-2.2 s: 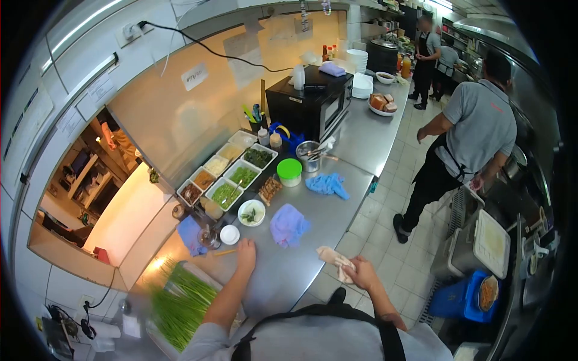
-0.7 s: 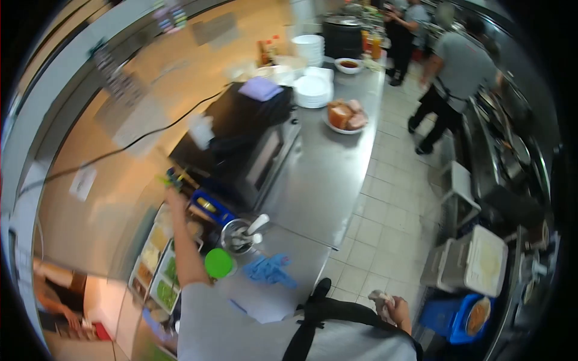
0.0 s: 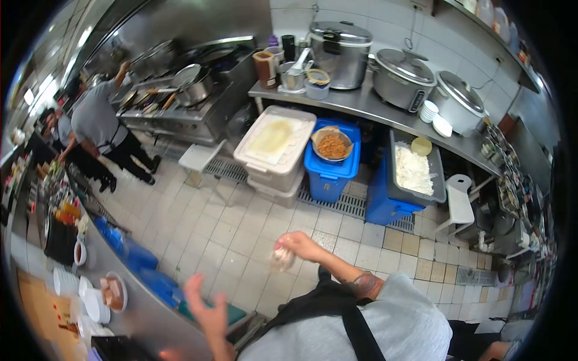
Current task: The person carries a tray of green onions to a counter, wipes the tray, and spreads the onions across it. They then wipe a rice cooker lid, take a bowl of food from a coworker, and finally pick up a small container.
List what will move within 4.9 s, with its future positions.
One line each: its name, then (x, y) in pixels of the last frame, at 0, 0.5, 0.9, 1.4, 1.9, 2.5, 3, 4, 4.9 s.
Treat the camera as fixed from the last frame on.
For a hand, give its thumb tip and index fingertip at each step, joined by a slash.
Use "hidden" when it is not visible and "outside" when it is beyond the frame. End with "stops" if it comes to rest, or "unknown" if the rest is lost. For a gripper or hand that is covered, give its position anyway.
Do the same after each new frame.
beige cloth: (282, 258) (376, 152) (389, 89) (363, 117) (396, 60) (422, 37) (418, 57) (430, 65) hidden
left hand: (217, 297)/(201, 280) (320, 180)/(321, 181) (340, 82)/(349, 86) (339, 106)/(341, 111) (362, 60)/(365, 57) (392, 35)/(392, 34) (393, 48)/(389, 40) (403, 135)/(411, 126) (395, 265)/(393, 266)
right hand: (281, 240)/(278, 248) (389, 121)/(383, 129) (418, 82)/(403, 76) (382, 141)/(383, 143) (422, 86)/(428, 75) (447, 58)/(446, 55) (434, 65)/(438, 61) (399, 210)/(403, 229) (337, 301)/(335, 295)

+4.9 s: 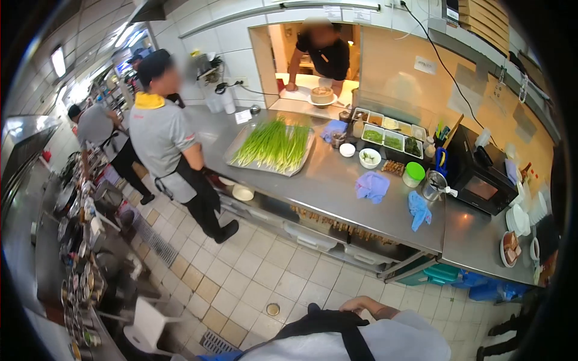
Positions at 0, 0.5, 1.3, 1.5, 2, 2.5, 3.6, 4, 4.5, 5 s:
bamboo steamer with dumplings: (322, 95) (322, 95) (322, 95) (322, 95) (322, 95) (322, 95) (314, 93) (310, 110) (359, 165) (401, 228)
round white plate: (322, 99) (322, 99) (322, 99) (322, 99) (322, 99) (322, 99) (315, 98) (311, 116) (355, 170) (395, 229)
left hand: (268, 333)/(267, 331) (265, 248)/(259, 243) (260, 165)/(253, 159) (264, 160)/(254, 157) (264, 161)/(255, 156) (267, 152)/(260, 146) (307, 102)/(310, 105) (293, 119)/(296, 120) (337, 161)/(343, 169) (384, 209)/(385, 219)
right hand: (338, 313)/(338, 317) (347, 209)/(352, 199) (350, 195)/(360, 188) (351, 197)/(360, 190) (352, 197)/(361, 190) (353, 196)/(360, 189) (352, 196)/(361, 189) (352, 199)/(361, 192) (359, 179)/(369, 172) (393, 229)/(403, 225)

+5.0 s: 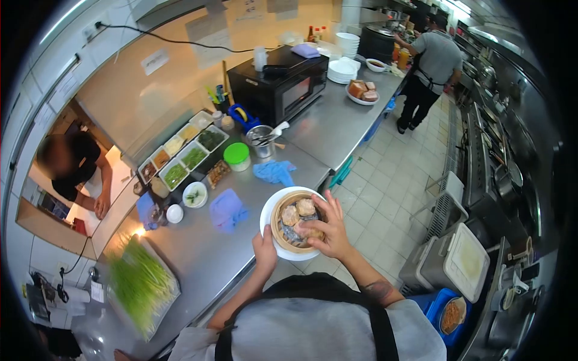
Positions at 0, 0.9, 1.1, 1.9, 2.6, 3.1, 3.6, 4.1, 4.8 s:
bamboo steamer with dumplings: (299, 221) (380, 158) (389, 132) (423, 92) (420, 74) (422, 70) (425, 71) stops
round white plate: (294, 225) (376, 159) (385, 135) (421, 95) (418, 76) (420, 72) (424, 73) stops
left hand: (266, 226)/(275, 228) (352, 160)/(356, 164) (364, 136)/(368, 142) (406, 96)/(409, 101) (407, 79)/(408, 84) (411, 75)/(412, 80) (415, 77)/(416, 81) stops
right hand: (305, 242)/(304, 226) (425, 176)/(421, 173) (429, 170)/(425, 170) (451, 144)/(447, 147) (428, 81)/(424, 80) (429, 76)/(425, 77) (432, 78)/(427, 78) stops

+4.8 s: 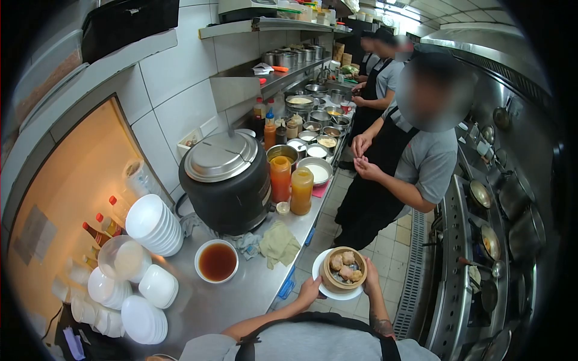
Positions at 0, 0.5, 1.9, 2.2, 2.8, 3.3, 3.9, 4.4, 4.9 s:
bamboo steamer with dumplings: (344, 269) (305, 288) hidden hidden hidden hidden hidden hidden hidden
round white plate: (339, 274) (288, 311) hidden hidden hidden hidden hidden hidden hidden
left hand: (319, 276)/(324, 279) (290, 289)/(293, 285) unknown
right hand: (369, 258)/(358, 255) (326, 259)/(320, 253) unknown

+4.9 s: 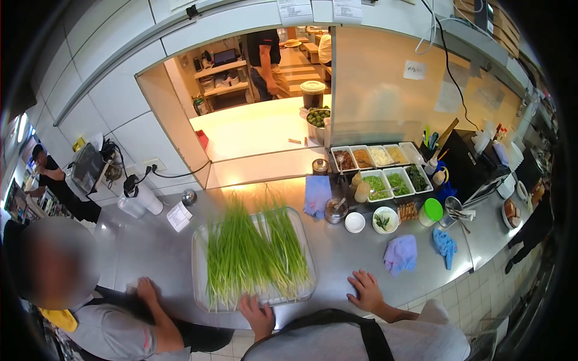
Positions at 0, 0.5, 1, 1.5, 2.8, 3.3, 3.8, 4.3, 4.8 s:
wooden clothespins: (298, 141) (298, 141) (298, 141) (298, 141) (298, 141) (290, 139) (281, 138) (419, 262) (418, 244)
left hand: (266, 305)/(255, 297) (274, 308)/(264, 301) (274, 307)/(272, 306) (288, 304)/(301, 305) (274, 303)/(271, 298) unknown
right hand: (350, 297)/(351, 279) (350, 297)/(352, 280) (351, 297)/(353, 280) (351, 297)/(353, 279) (309, 205)/(314, 194) unknown

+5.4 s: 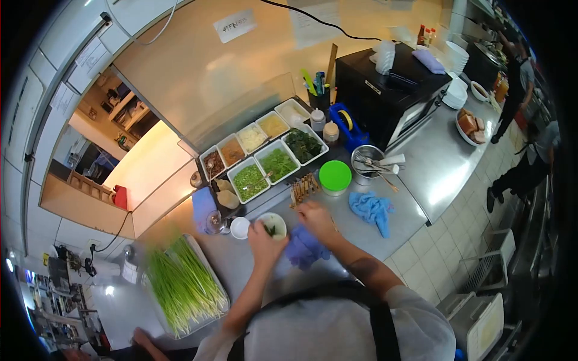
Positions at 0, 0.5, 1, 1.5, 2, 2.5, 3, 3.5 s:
small white bowl of green herbs: (271, 227) (247, 256) stops
small black container: (403, 81) (403, 81) (403, 81) (403, 81) (403, 81) (399, 80) (381, 120) (315, 230)
left hand: (285, 236)/(263, 224) (263, 264)/(238, 252) (280, 270)/(256, 259) (291, 278)/(282, 271) (297, 282)/(293, 274) (308, 272)/(306, 263) (301, 259)/(298, 246) (320, 266)/(296, 247)
right hand: (302, 214)/(301, 210) (291, 197)/(293, 195) (328, 227)/(331, 221) (281, 201)/(281, 198) (312, 199)/(315, 198) (402, 86)/(418, 68) (382, 141)/(399, 105) (330, 262)/(317, 201)

